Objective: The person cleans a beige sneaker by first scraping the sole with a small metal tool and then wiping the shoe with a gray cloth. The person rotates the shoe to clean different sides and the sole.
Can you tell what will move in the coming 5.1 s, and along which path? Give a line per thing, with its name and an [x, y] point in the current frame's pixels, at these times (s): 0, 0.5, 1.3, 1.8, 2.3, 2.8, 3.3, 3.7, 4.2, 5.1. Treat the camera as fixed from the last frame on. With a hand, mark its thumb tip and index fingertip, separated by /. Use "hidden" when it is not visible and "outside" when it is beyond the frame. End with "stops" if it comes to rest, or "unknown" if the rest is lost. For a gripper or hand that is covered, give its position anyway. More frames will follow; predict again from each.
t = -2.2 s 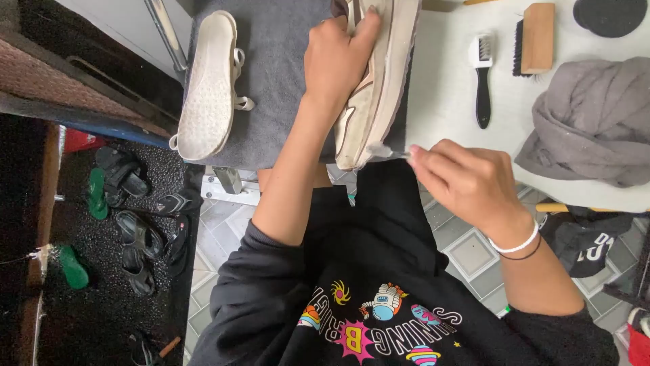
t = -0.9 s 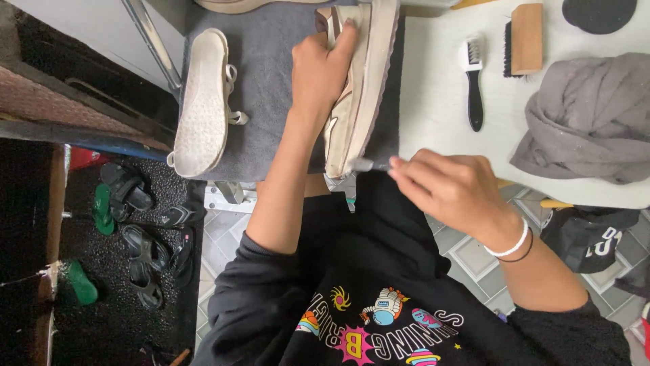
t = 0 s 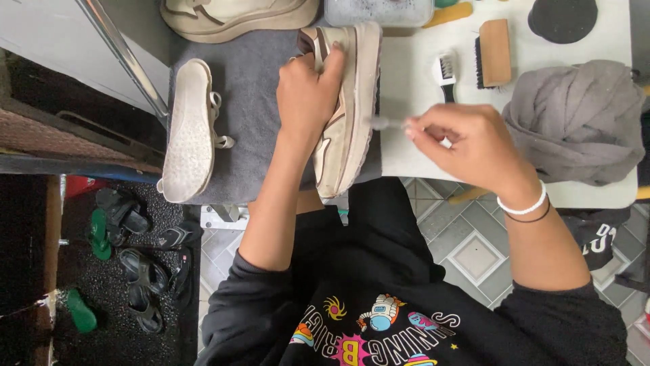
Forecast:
small toothbrush-like tool: [396, 124] [404, 27] [395, 26] [395, 92] [404, 65] [393, 63] [388, 132] [397, 102] [391, 59] [392, 44]
left hand: [337, 49]/[306, 85] [334, 45]/[309, 87] [338, 45]/[314, 88] [339, 46]/[326, 87] [331, 49]/[321, 90] [334, 49]/[322, 89] stops
right hand: [409, 130]/[416, 139] [414, 36]/[420, 50] [404, 32]/[418, 43] [414, 100]/[415, 110] [419, 76]/[418, 82] [410, 71]/[412, 82] [409, 138]/[404, 148] [416, 107]/[412, 117] [408, 69]/[409, 80] [406, 55]/[408, 67]

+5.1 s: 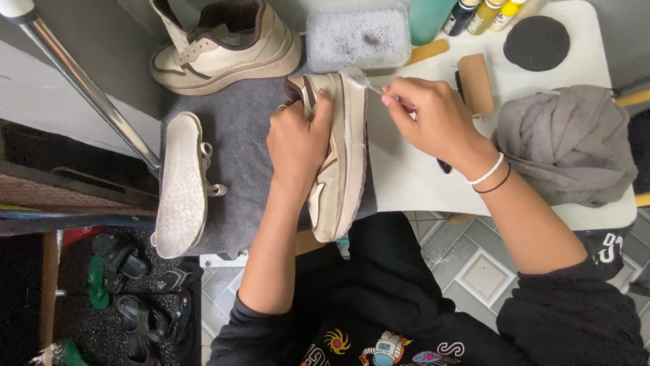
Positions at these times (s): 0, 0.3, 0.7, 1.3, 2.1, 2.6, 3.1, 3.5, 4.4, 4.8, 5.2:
small toothbrush-like tool: [376, 88] [379, 145] [381, 99] [374, 148] [377, 157] [374, 181] [376, 196] [374, 223] [365, 240] [361, 244] [369, 236]
right hand: [390, 98]/[393, 109] [398, 153]/[398, 163] [395, 107]/[396, 115] [392, 151]/[396, 162] [395, 161]/[395, 171] [394, 184]/[394, 198] [393, 204]/[397, 205] [389, 231]/[389, 226] [379, 242]/[386, 245] [375, 245]/[379, 244] [381, 238]/[386, 240]

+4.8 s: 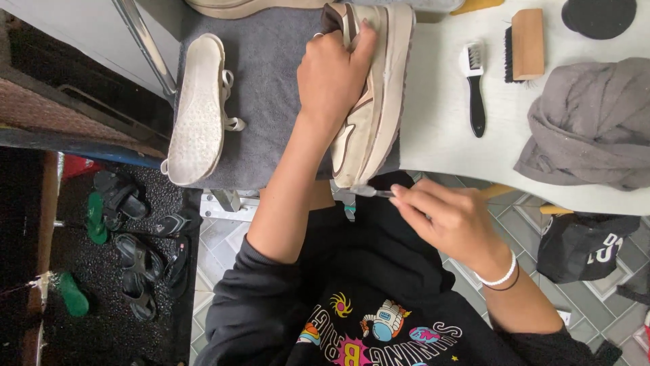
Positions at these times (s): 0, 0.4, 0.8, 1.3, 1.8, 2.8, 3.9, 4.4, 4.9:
small toothbrush-like tool: [382, 193] [392, 186] [404, 170] [410, 158] [410, 151] [420, 50] [423, 3] [417, 28] [418, 94]
right hand: [397, 196]/[401, 195] [404, 190]/[409, 192] [418, 174]/[422, 176] [424, 163]/[431, 171] [424, 160]/[431, 165] [433, 60]/[430, 59] [437, 1]/[451, 27] [438, 38]/[438, 47] [436, 104]/[434, 112]

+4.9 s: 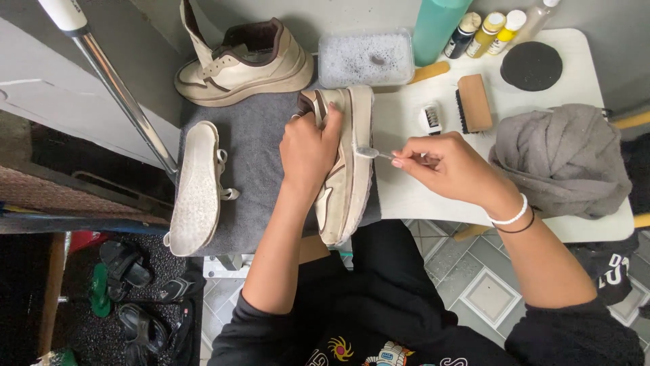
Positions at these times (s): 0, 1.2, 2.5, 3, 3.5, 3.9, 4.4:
small toothbrush-like tool: [385, 156] [374, 130] [360, 243] [359, 253] [359, 250] [357, 251] [349, 252]
left hand: [336, 109]/[323, 137] [326, 110]/[319, 138] [324, 112]/[314, 144] stops
right hand: [402, 162]/[402, 169] [389, 140]/[388, 145] [371, 251]/[375, 250] [368, 255]/[372, 253] [370, 248]/[376, 251] [370, 248]/[374, 251] [360, 250]/[368, 254]

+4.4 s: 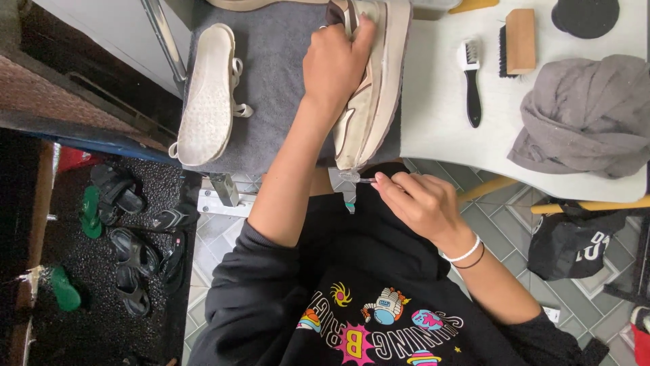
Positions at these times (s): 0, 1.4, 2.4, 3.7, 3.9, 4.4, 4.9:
small toothbrush-like tool: [366, 180] [367, 179] [388, 164] [392, 164] [405, 146] [423, 95] [424, 39]
left hand: [365, 20]/[344, 60] [364, 21]/[343, 63] [363, 18]/[345, 58] [366, 18]/[347, 58] [369, 19]/[350, 61] [380, 23]/[355, 51] [375, 19]/[350, 53]
right hand: [377, 179]/[385, 184] [379, 177]/[385, 179] [399, 165]/[405, 165] [405, 171]/[412, 171] [419, 153]/[424, 160] [437, 107]/[437, 120] [435, 51]/[438, 65]

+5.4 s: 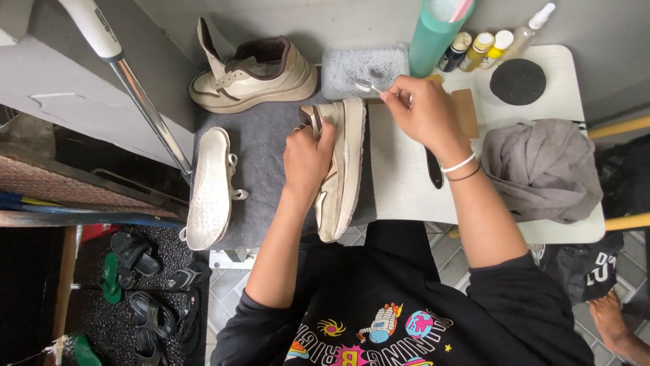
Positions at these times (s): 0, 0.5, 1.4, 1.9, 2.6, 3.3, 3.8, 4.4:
small toothbrush-like tool: [376, 90] [368, 99] [378, 156] [385, 166] [371, 106] [366, 151] [367, 169] [360, 219]
right hand: [388, 98]/[390, 101] [386, 100]/[392, 107] [399, 158]/[413, 170] [398, 166]/[398, 171] [382, 113]/[384, 119] [373, 160]/[377, 169] [377, 178]/[378, 188] [370, 227]/[379, 231]

